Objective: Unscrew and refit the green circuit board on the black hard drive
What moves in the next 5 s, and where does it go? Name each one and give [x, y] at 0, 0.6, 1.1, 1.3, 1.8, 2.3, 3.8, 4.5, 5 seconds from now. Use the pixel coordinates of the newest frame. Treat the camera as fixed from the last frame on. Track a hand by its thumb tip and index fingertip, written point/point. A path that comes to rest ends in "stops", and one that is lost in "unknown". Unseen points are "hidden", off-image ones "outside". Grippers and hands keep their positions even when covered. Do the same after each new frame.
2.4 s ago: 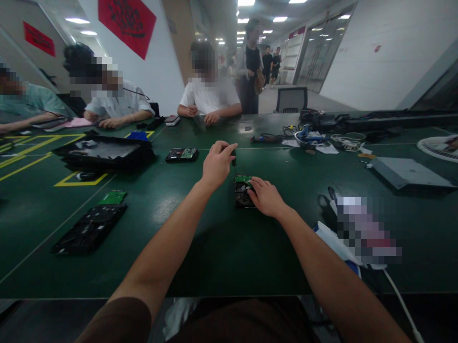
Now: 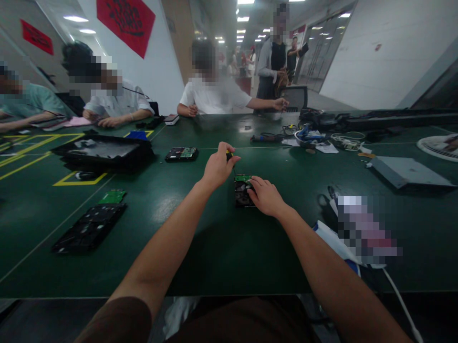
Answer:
left hand: [237, 157]/[233, 149] [231, 156]/[235, 142] [236, 158]/[233, 150] [235, 159]/[234, 148] [237, 159]/[239, 148] [242, 161]/[244, 149] [233, 156]/[230, 146] [232, 155]/[229, 145] [234, 157]/[236, 146]

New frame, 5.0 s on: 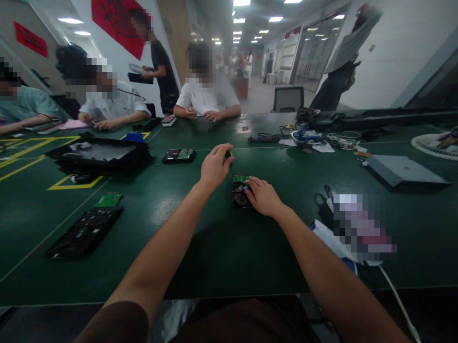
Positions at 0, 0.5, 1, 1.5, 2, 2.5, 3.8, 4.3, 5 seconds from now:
left hand: [231, 157]/[233, 147] [234, 159]/[228, 146] [230, 157]/[234, 146] [232, 158]/[225, 147] [231, 158]/[233, 147] [226, 159]/[223, 145] [233, 156]/[229, 148] [229, 155]/[234, 144] [231, 157]/[228, 148]

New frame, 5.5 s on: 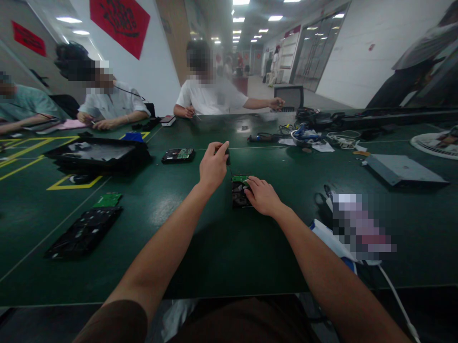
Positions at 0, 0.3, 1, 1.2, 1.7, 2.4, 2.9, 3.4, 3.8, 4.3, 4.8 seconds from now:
left hand: [225, 155]/[229, 143] [230, 157]/[225, 145] [228, 156]/[230, 146] [231, 157]/[229, 146] [234, 155]/[228, 150] [233, 156]/[226, 148] [230, 155]/[229, 146] [228, 155]/[226, 147] [231, 156]/[225, 147] [228, 155]/[229, 147] [231, 153]/[220, 150]

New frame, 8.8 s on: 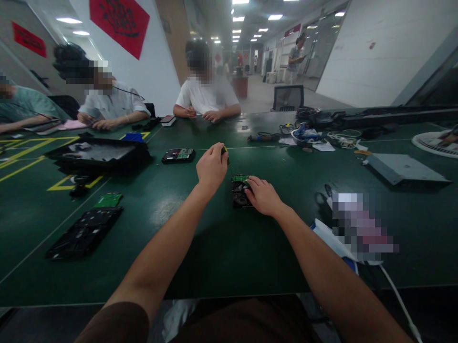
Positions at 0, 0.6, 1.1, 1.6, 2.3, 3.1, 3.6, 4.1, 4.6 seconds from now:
yellow and black screwdriver: [225, 154] [224, 155] [226, 154] [227, 154] [224, 155] [227, 153] [239, 157] [269, 168] [272, 170]
left hand: [225, 154]/[226, 146] [229, 154]/[227, 148] [230, 157]/[228, 146] [231, 158]/[229, 147] [231, 157]/[222, 148] [230, 157]/[228, 146] [240, 157]/[232, 148] [251, 170]/[239, 163] [260, 189]/[240, 167]
right hand: [246, 189]/[246, 180] [247, 189]/[246, 180] [246, 189]/[245, 180] [246, 189]/[246, 180] [246, 189]/[246, 180] [247, 189]/[246, 180] [256, 175]/[259, 162] [269, 170]/[269, 163] [271, 172]/[273, 168]

